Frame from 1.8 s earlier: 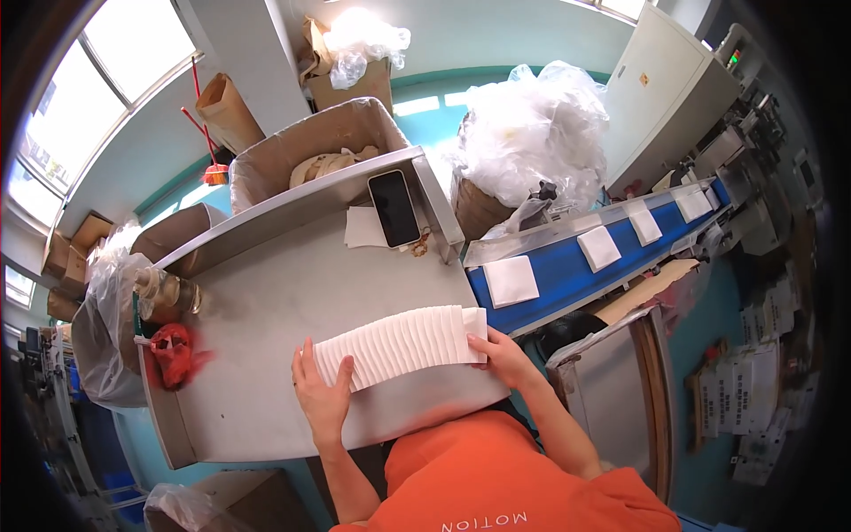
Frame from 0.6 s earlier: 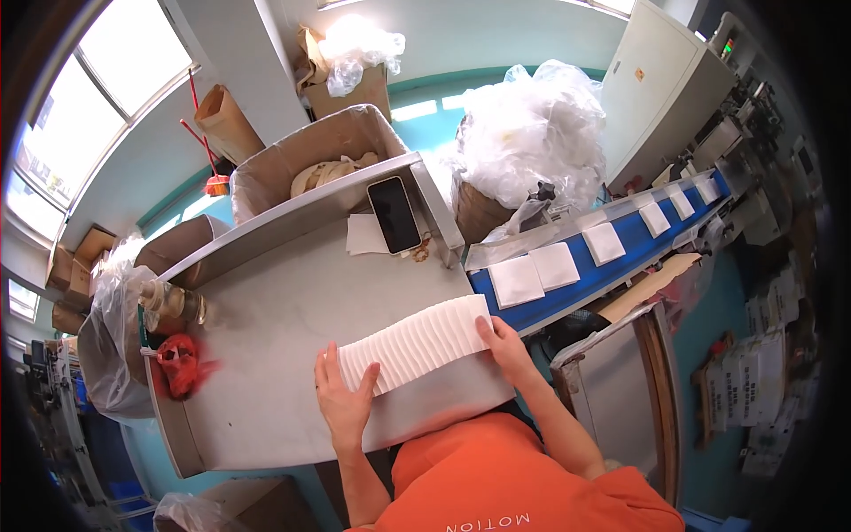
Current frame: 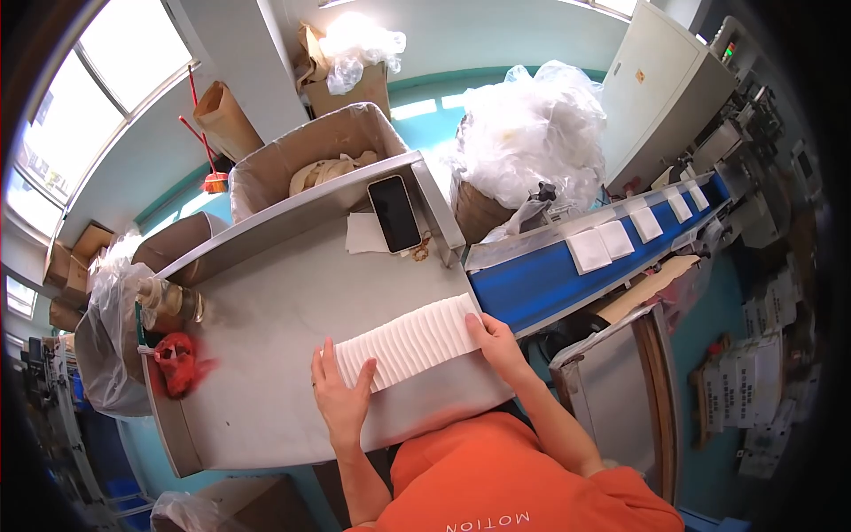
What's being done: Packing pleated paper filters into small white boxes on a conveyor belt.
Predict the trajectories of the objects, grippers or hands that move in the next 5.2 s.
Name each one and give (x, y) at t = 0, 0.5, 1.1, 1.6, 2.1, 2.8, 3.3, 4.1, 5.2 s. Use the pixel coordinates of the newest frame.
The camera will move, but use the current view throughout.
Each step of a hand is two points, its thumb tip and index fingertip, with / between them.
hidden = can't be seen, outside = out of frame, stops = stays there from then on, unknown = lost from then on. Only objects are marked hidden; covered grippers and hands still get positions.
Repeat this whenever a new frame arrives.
left hand: (370, 362)/(326, 342) (378, 362)/(336, 339) (381, 362)/(340, 338) (383, 362)/(340, 337) (378, 361)/(335, 338) (394, 362)/(348, 336) (400, 363)/(355, 336) (400, 363)/(352, 335) (427, 364)/(375, 332)
right hand: (468, 321)/(463, 321) (472, 323)/(468, 323) (461, 329)/(458, 328) (488, 316)/(480, 320) (471, 339)/(460, 346) (464, 327)/(457, 329) (457, 329)/(454, 330) (461, 345)/(455, 348) (457, 329)/(449, 331)

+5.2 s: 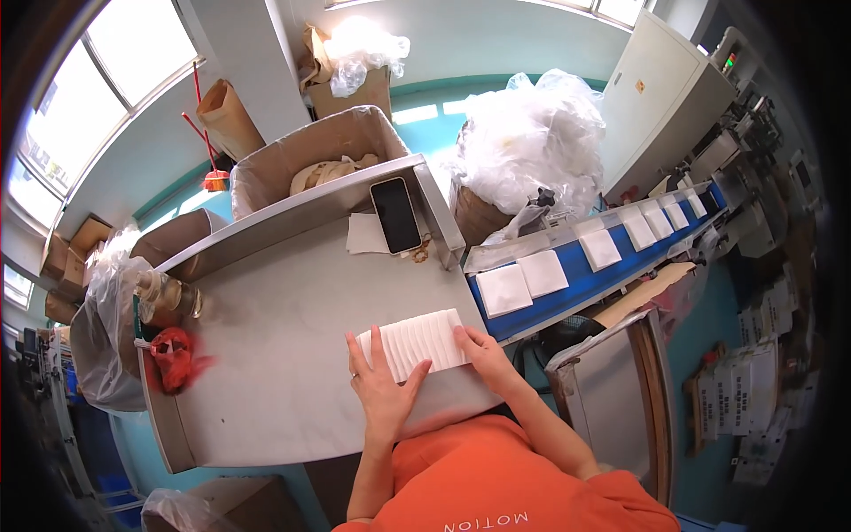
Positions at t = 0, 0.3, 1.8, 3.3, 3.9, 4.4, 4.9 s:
left hand: (426, 364)/(374, 331) (433, 361)/(382, 325) (443, 362)/(405, 327) (445, 359)/(413, 324) (444, 361)/(407, 325) (448, 362)/(415, 324) (449, 362)/(415, 324)
right hand: (456, 330)/(447, 333) (443, 355)/(437, 354) (455, 335)/(448, 339) (462, 346)/(451, 347) (455, 352)/(447, 354) (455, 343)/(442, 349) (455, 334)/(443, 337)

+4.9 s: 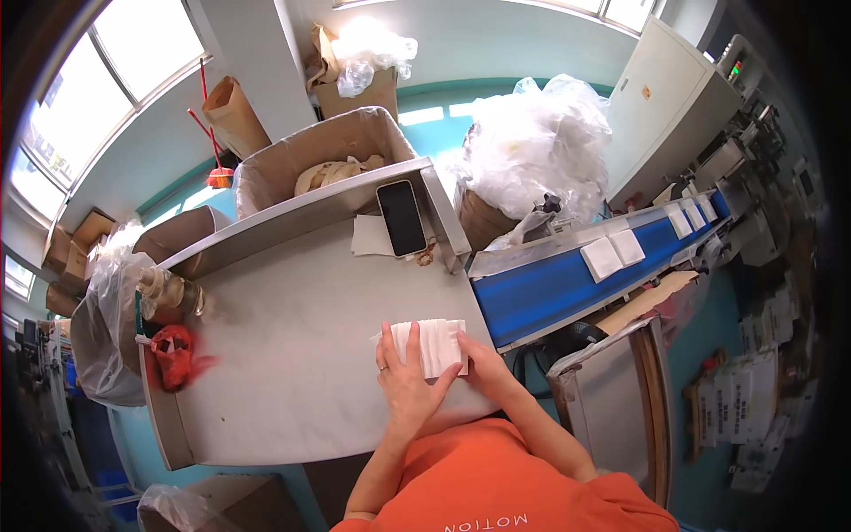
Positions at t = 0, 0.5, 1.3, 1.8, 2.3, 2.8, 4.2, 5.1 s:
row of folded white paper filters: (428, 346) (431, 341) (424, 349) (436, 348) (454, 345) (434, 350) (437, 352) (454, 361)
left hand: (450, 366)/(417, 328) (443, 360)/(395, 328) (442, 363)/(388, 330) (455, 369)/(408, 332) (459, 366)/(424, 332) (460, 368)/(407, 331) (458, 367)/(424, 336) (467, 381)/(449, 351)
right hand: (456, 338)/(444, 341) (456, 330)/(448, 330) (455, 349)/(446, 349) (460, 340)/(448, 343) (464, 336)/(462, 333) (459, 360)/(450, 365) (468, 354)/(460, 352) (472, 340)/(464, 351)

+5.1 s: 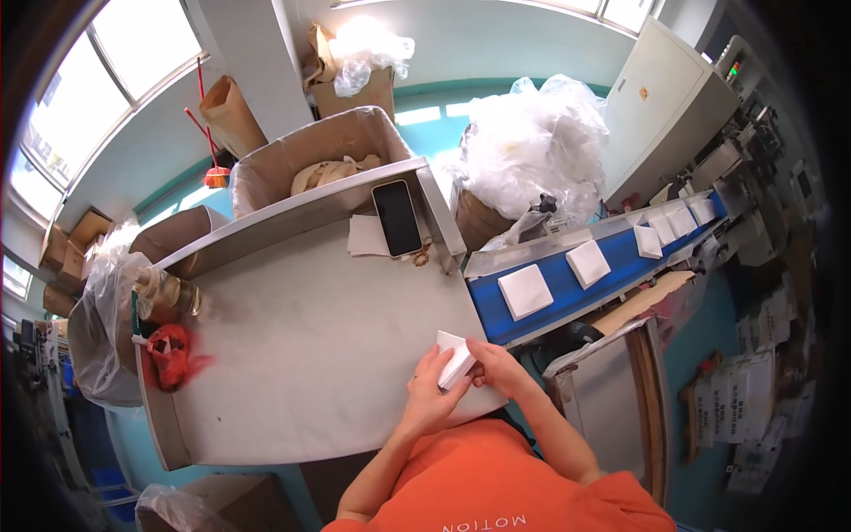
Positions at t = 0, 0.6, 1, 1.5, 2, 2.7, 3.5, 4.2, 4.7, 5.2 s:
long row of folded white paper filters: hidden hidden outside outside outside outside outside outside outside (645, 514)
tape-wrapped cylindrical weight: hidden (617, 493) (617, 493) (627, 493) (640, 503) (646, 502) (649, 510) stops
tape-wrapped cylindrical weight: hidden outside outside outside outside outside (615, 528) (651, 471) stops
left hand: (467, 379)/(448, 350) (491, 377)/(479, 354) (581, 419)/(592, 403) (605, 506)/(638, 482) (622, 516)/(648, 493) (631, 514)/(657, 492) outside/(625, 522) outside/(613, 523) (622, 511)/(611, 507) (630, 460)/(623, 434)
right hand: (471, 339)/(464, 350) (506, 371)/(498, 370) (568, 463)/(560, 457) outside (646, 517)/(649, 518) (655, 502)/(656, 503) outside outside outside outside/(624, 531)

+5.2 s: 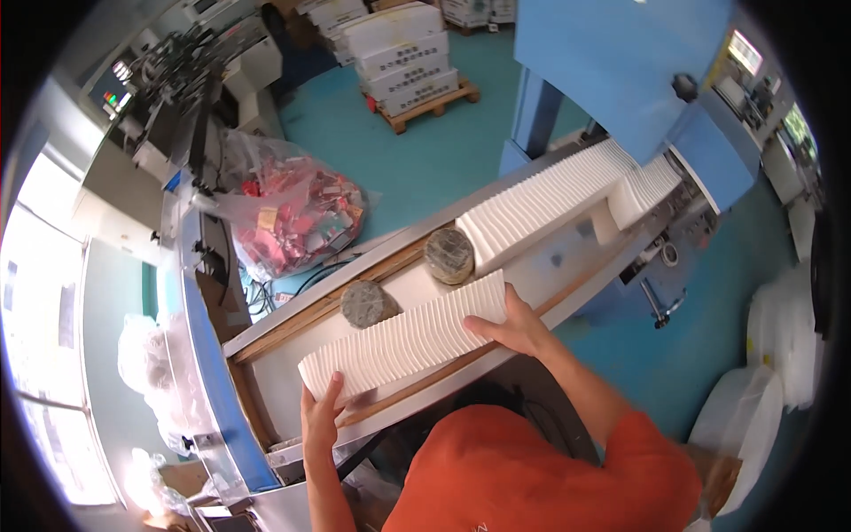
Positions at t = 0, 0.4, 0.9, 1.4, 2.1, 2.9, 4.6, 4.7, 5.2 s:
long row of folded white paper filters: (406, 339) (250, 499) outside (300, 529) (296, 515) outside outside stops
tape-wrapped cylindrical weight: (366, 305) (366, 305) (366, 305) (348, 308) (615, 219) (508, 426) hidden hidden hidden
folded white paper filter: hidden hidden hidden hidden hidden hidden outside outside (139, 504)
left hand: (337, 376)/(326, 368) (282, 512)/(275, 507) outside outside outside outside outside outside outside
right hand: (469, 325)/(489, 285) (312, 427)/(294, 384) (263, 503)/(244, 495) (352, 319)/(343, 282) (596, 248)/(609, 221) outside/(380, 512) (274, 495)/(282, 493) (281, 486)/(285, 484) (280, 489)/(285, 486)

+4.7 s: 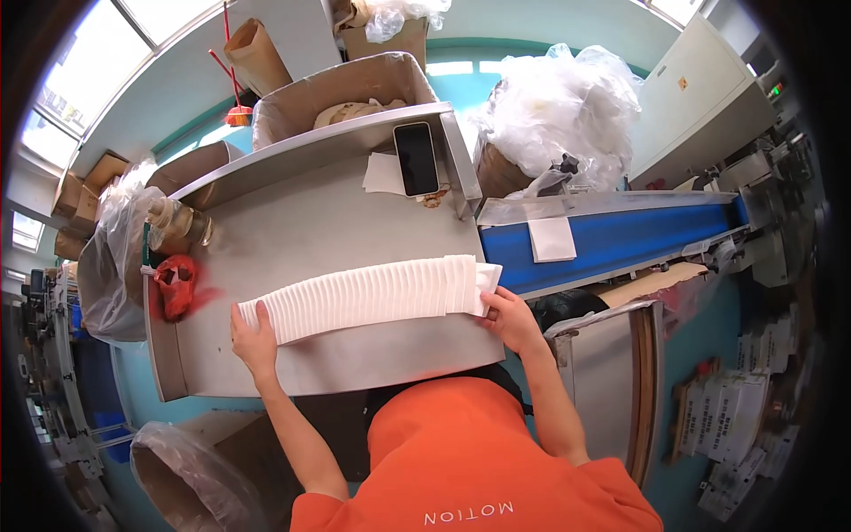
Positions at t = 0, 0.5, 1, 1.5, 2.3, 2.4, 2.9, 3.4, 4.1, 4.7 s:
long row of folded white paper filters: (362, 294) (361, 293) (372, 294) (376, 292) stops
folded white paper filter: (487, 286) (686, 196) (686, 196) (686, 196) (686, 196) (686, 196) (686, 196) hidden hidden hidden
folded white paper filter: hidden (483, 287) (668, 216) (668, 216) (668, 216) (668, 216) (668, 216) (668, 216) hidden hidden
folded white paper filter: hidden hidden (478, 280) (512, 244) (615, 227) (615, 227) (615, 227) (615, 227) (615, 227) hidden
folded white paper filter: hidden hidden hidden hidden (493, 262) (494, 243) (678, 201) stops
left hand: (255, 305)/(233, 303) (258, 303)/(231, 305) (273, 298)/(244, 294) (279, 297)/(251, 291) (289, 296)/(259, 289) (289, 296)/(259, 289) (292, 295)/(262, 286) (294, 294)/(264, 286) (300, 293)/(268, 285) (306, 291)/(274, 283)
right hand: (486, 289)/(480, 285) (482, 287)/(476, 284) (483, 277)/(474, 281) (486, 273)/(481, 275) (500, 276)/(492, 279) (489, 271)/(483, 278) (479, 277)/(475, 279) (508, 270)/(497, 273) (470, 276)/(469, 279) (474, 278)/(469, 281)

